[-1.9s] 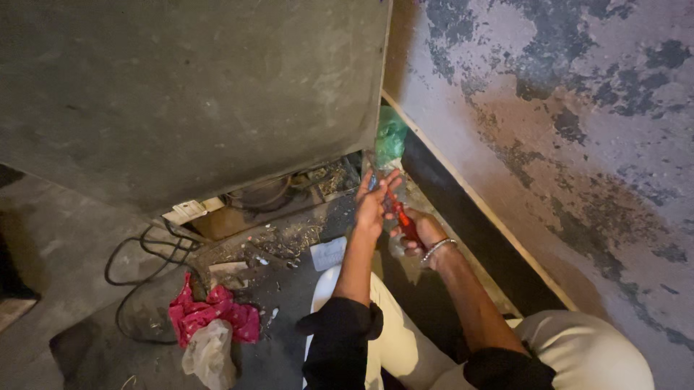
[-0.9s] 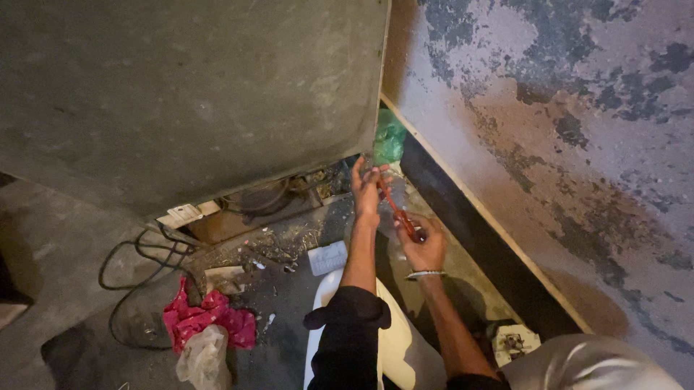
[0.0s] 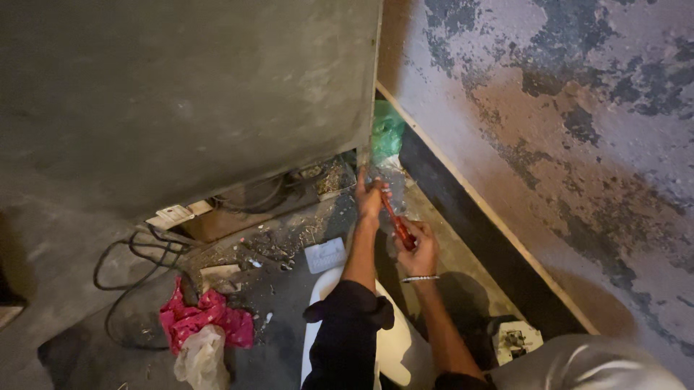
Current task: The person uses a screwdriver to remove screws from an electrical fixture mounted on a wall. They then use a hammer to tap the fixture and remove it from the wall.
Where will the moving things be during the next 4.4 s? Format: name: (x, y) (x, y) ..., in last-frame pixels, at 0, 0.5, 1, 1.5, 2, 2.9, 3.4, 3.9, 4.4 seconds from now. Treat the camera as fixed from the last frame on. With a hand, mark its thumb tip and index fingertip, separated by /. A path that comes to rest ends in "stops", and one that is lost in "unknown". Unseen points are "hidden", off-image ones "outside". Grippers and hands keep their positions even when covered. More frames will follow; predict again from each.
left hand: (380, 179)/(364, 167) (381, 180)/(364, 168) (380, 194)/(383, 190) (390, 202)/(389, 202) stops
right hand: (398, 239)/(402, 217) (399, 238)/(402, 217) (397, 221)/(401, 215) (397, 238)/(403, 221) (393, 234)/(394, 225) (390, 231)/(392, 230) (401, 220)/(396, 225) (397, 237)/(408, 227) (402, 225)/(393, 233)

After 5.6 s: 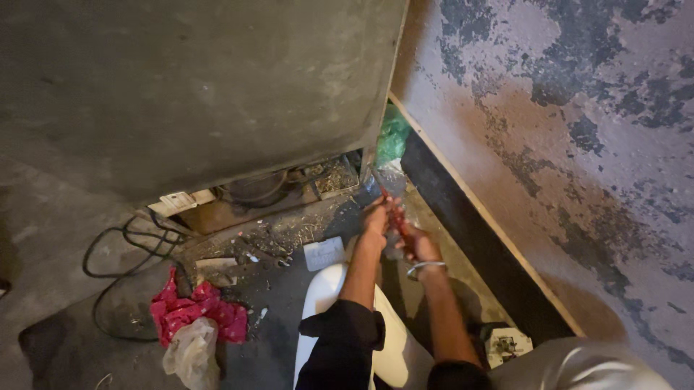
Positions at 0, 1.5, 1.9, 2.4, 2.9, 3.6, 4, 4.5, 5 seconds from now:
right hand: (406, 220)/(397, 224) (400, 225)/(405, 228) (403, 226)/(406, 225) (399, 231)/(409, 219) (408, 225)/(399, 228) (406, 222)/(399, 237) (391, 233)/(402, 216) (393, 234)/(393, 209) (389, 212)/(385, 223)

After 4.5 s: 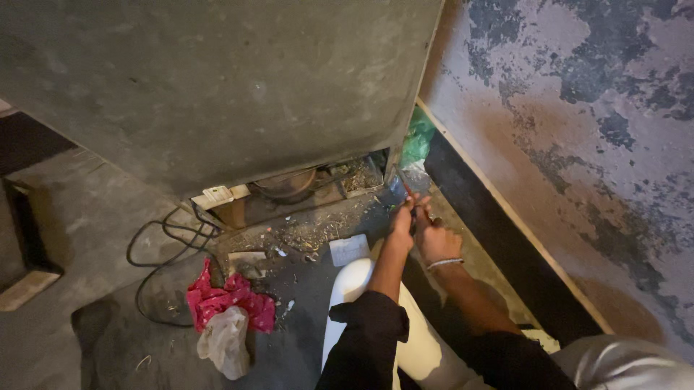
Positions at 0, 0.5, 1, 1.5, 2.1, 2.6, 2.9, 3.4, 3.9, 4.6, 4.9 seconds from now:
right hand: (421, 231)/(421, 206) (417, 209)/(413, 219) (422, 221)/(432, 218) (422, 217)/(428, 215) (417, 215)/(425, 217) (420, 219)/(429, 205) (421, 217)/(428, 207) (419, 213)/(426, 208) (420, 207)/(427, 206) (436, 204)/(421, 213) (424, 213)/(429, 213)

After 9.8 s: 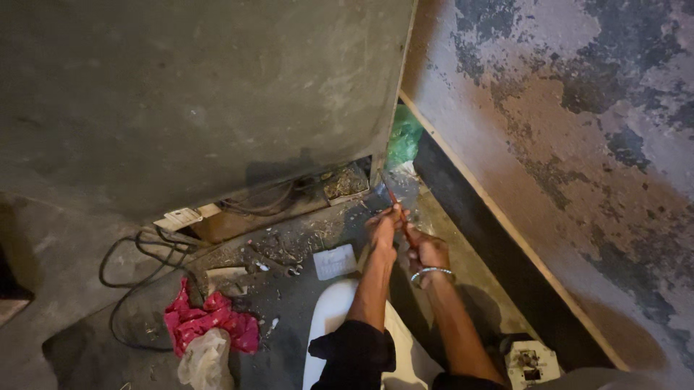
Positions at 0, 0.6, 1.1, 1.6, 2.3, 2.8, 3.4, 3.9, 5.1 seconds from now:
right hand: (412, 227)/(409, 241) (407, 226)/(403, 239) (401, 234)/(410, 232) (402, 231)/(411, 239) (417, 223)/(406, 236) (402, 234)/(409, 235) (414, 222)/(406, 233) (403, 232)/(414, 222) (403, 229)/(400, 232)

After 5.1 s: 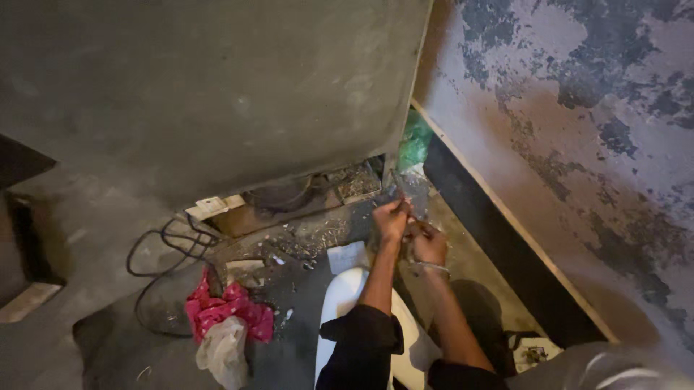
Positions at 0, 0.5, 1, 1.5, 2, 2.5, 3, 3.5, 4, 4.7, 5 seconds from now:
red-handled screwdriver: (408, 209) (376, 217) (365, 213) (393, 192) (388, 180) (383, 181) (378, 181) (375, 179) (364, 161) (360, 174) (352, 187)
left hand: (407, 199)/(410, 201) (367, 199)/(371, 198) (352, 203)/(362, 198) (360, 188)/(371, 184) (337, 166)/(341, 167) (339, 167)/(346, 175) (341, 166)/(346, 177) (343, 165)/(347, 173) (345, 163)/(346, 170) (324, 174)/(317, 167) (276, 190)/(263, 189)
right hand: (412, 223)/(408, 226) (372, 234)/(388, 216) (382, 245)/(376, 225) (401, 204)/(401, 193) (398, 197)/(393, 184) (395, 199)/(389, 185) (392, 198)/(384, 185) (389, 196)/(383, 185) (376, 174)/(372, 163) (363, 188)/(368, 177) (357, 199)/(368, 191)

